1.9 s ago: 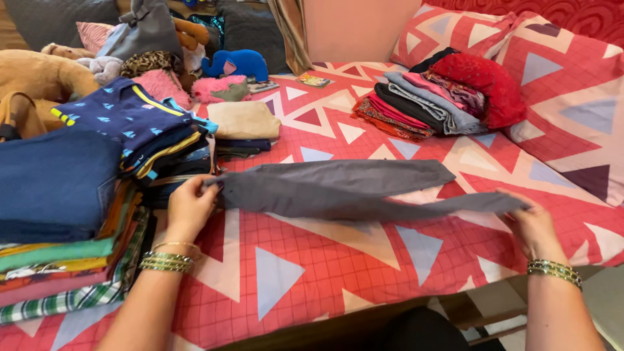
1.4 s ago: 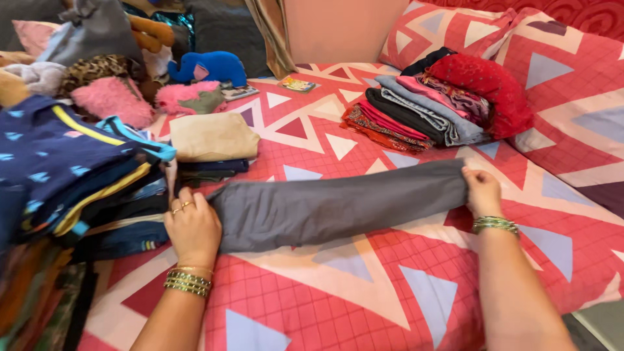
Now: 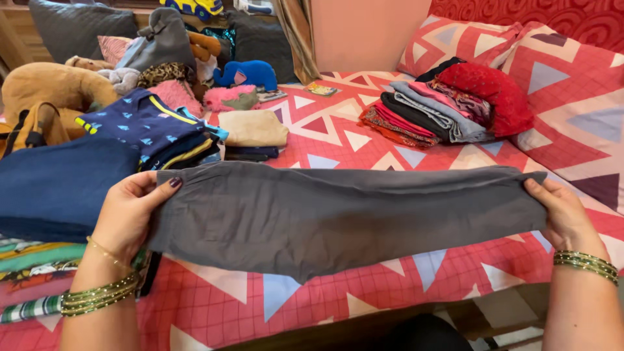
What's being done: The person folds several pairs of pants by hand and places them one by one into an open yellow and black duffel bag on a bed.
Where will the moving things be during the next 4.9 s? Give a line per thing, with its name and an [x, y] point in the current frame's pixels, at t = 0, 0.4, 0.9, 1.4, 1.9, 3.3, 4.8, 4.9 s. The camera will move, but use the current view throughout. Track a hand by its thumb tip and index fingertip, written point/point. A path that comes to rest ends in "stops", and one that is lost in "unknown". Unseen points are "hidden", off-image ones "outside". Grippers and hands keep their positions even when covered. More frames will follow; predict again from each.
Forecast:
gray pants: [341, 219] [347, 249] [344, 243] [337, 248] [337, 248] [337, 248] [341, 253] [342, 252]
left hand: [175, 186]/[179, 179] [217, 230]/[207, 221] [216, 220]/[208, 211] [326, 306]/[325, 290] [298, 231]/[286, 215] [352, 279]/[335, 242] [245, 265]/[260, 253] [209, 272]/[233, 256]
right hand: [532, 182]/[522, 180] [482, 213]/[481, 215] [465, 211]/[479, 209] [375, 227]/[381, 212] [304, 250]/[301, 226] [475, 226]/[483, 238] [487, 217]/[473, 209] [500, 226]/[478, 210]

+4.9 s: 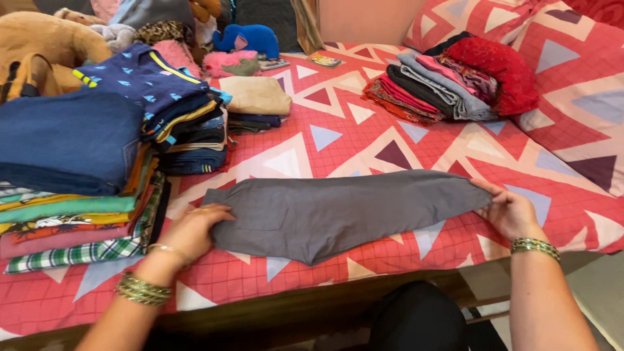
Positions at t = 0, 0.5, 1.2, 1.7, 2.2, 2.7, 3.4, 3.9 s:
gray pants: [341, 213] [349, 195] [335, 198] [342, 208] [354, 214] [340, 219] [339, 217] [325, 221]
left hand: [208, 233]/[232, 219] [206, 187]/[203, 175] [227, 195]/[200, 185] [222, 204]/[193, 188] [340, 196]/[344, 191] [343, 182]/[340, 181] [339, 187]/[337, 184] [356, 201]/[345, 176]
right hand: [492, 196]/[472, 181] [486, 182]/[481, 172] [451, 191]/[470, 192] [466, 200]/[480, 204] [492, 184]/[492, 181] [463, 214]/[475, 194] [462, 197]/[467, 195] [461, 212]/[480, 216]

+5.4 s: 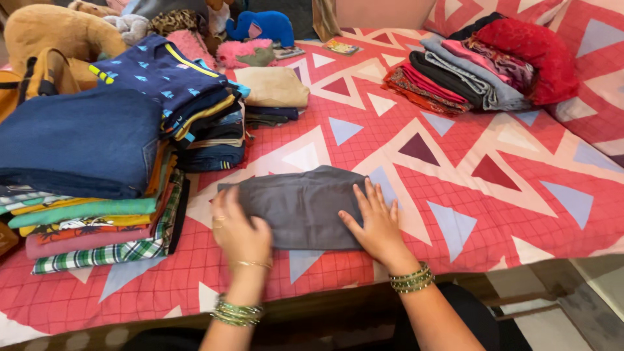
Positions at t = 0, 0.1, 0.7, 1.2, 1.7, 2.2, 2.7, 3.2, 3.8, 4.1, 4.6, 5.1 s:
gray pants: [297, 209] [297, 209] [297, 209] [296, 210] [299, 210] [297, 212] [310, 205] [342, 222] [323, 216] stops
left hand: [253, 219]/[236, 191] [300, 226]/[292, 193] [290, 214]/[273, 191] [250, 198]/[239, 184] [255, 212]/[245, 189] [253, 197]/[242, 184] [324, 218]/[316, 192] [328, 196]/[340, 185] [298, 218]/[301, 187] [345, 223]/[342, 204] [323, 211]/[311, 188] [314, 211]/[308, 187]
right hand: [342, 216]/[357, 187] [336, 214]/[348, 184] [364, 207]/[388, 192] [338, 198]/[341, 185] [346, 198]/[350, 186] [353, 190]/[356, 180] [369, 196]/[363, 191] [372, 187]/[374, 173] [316, 228]/[336, 190] [319, 236]/[331, 199] [334, 216]/[355, 190] [312, 243]/[315, 209]

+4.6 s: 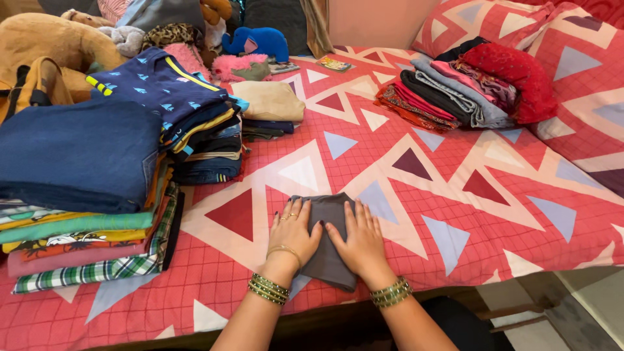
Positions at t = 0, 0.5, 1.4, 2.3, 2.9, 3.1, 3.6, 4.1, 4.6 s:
gray pants: [324, 239] [324, 239] [324, 239] [312, 189] [276, 74] [261, 94] stops
left hand: [319, 225]/[306, 201] [310, 224]/[304, 201] [308, 224]/[301, 201] [263, 180]/[259, 169] [269, 184]/[272, 181] [271, 186]/[274, 178] [265, 191]/[271, 180] [136, 209]/[163, 197] outside
right hand: [329, 229]/[350, 203] [309, 257]/[312, 223] [343, 214]/[352, 196] [344, 185]/[335, 183] [314, 87]/[302, 77] [277, 110]/[275, 110] [297, 158]/[294, 163] [228, 138]/[205, 145] outside

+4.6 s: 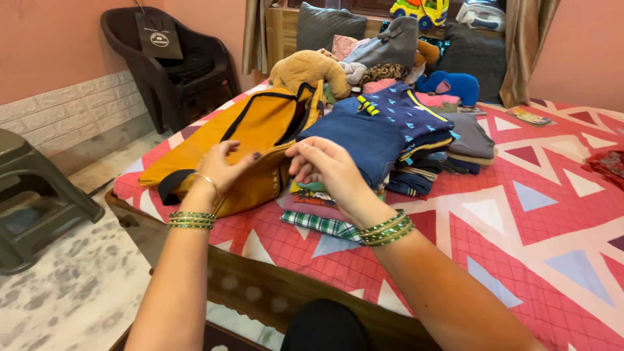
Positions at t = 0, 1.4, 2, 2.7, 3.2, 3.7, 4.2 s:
yellow and black duffel bag: [244, 146] hidden outside outside outside outside [620, 251]
right hand: [305, 146]/[293, 155] [302, 135]/[339, 48] [595, 315]/[580, 290] outside [603, 296]/[605, 241] [571, 224]/[569, 217] [580, 267]/[584, 261]

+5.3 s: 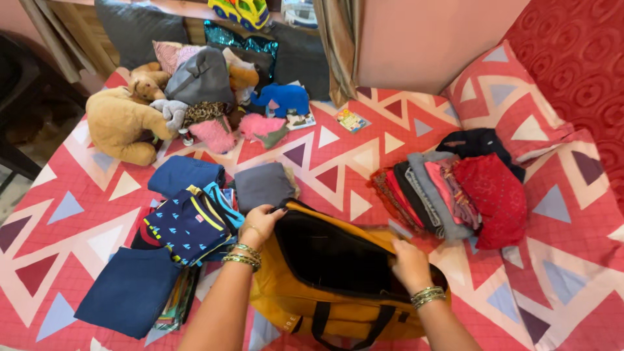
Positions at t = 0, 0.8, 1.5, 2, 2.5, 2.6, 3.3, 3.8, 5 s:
gray pants: [263, 185] [263, 185] [263, 185] [263, 185] [264, 174] [264, 182] [268, 180] [288, 182] [316, 236]
yellow and black duffel bag: [341, 273] [330, 263] [296, 257] [297, 268] [287, 256] [282, 258] [276, 252] [277, 270] [332, 215]
left hand: [286, 208]/[276, 208] [282, 219]/[280, 219] [225, 292]/[218, 288] [239, 278]/[236, 268] [229, 257]/[237, 251] [226, 260]/[233, 254] [227, 260]/[233, 253] [218, 305]/[210, 270] [269, 263]/[269, 225]
right hand: [381, 255]/[388, 236] [368, 303]/[371, 283] [351, 213]/[343, 217] [324, 207]/[316, 206] [282, 171]/[272, 161] [274, 171]/[265, 157] [273, 176]/[262, 162] [293, 176]/[285, 170] [320, 234]/[317, 224]

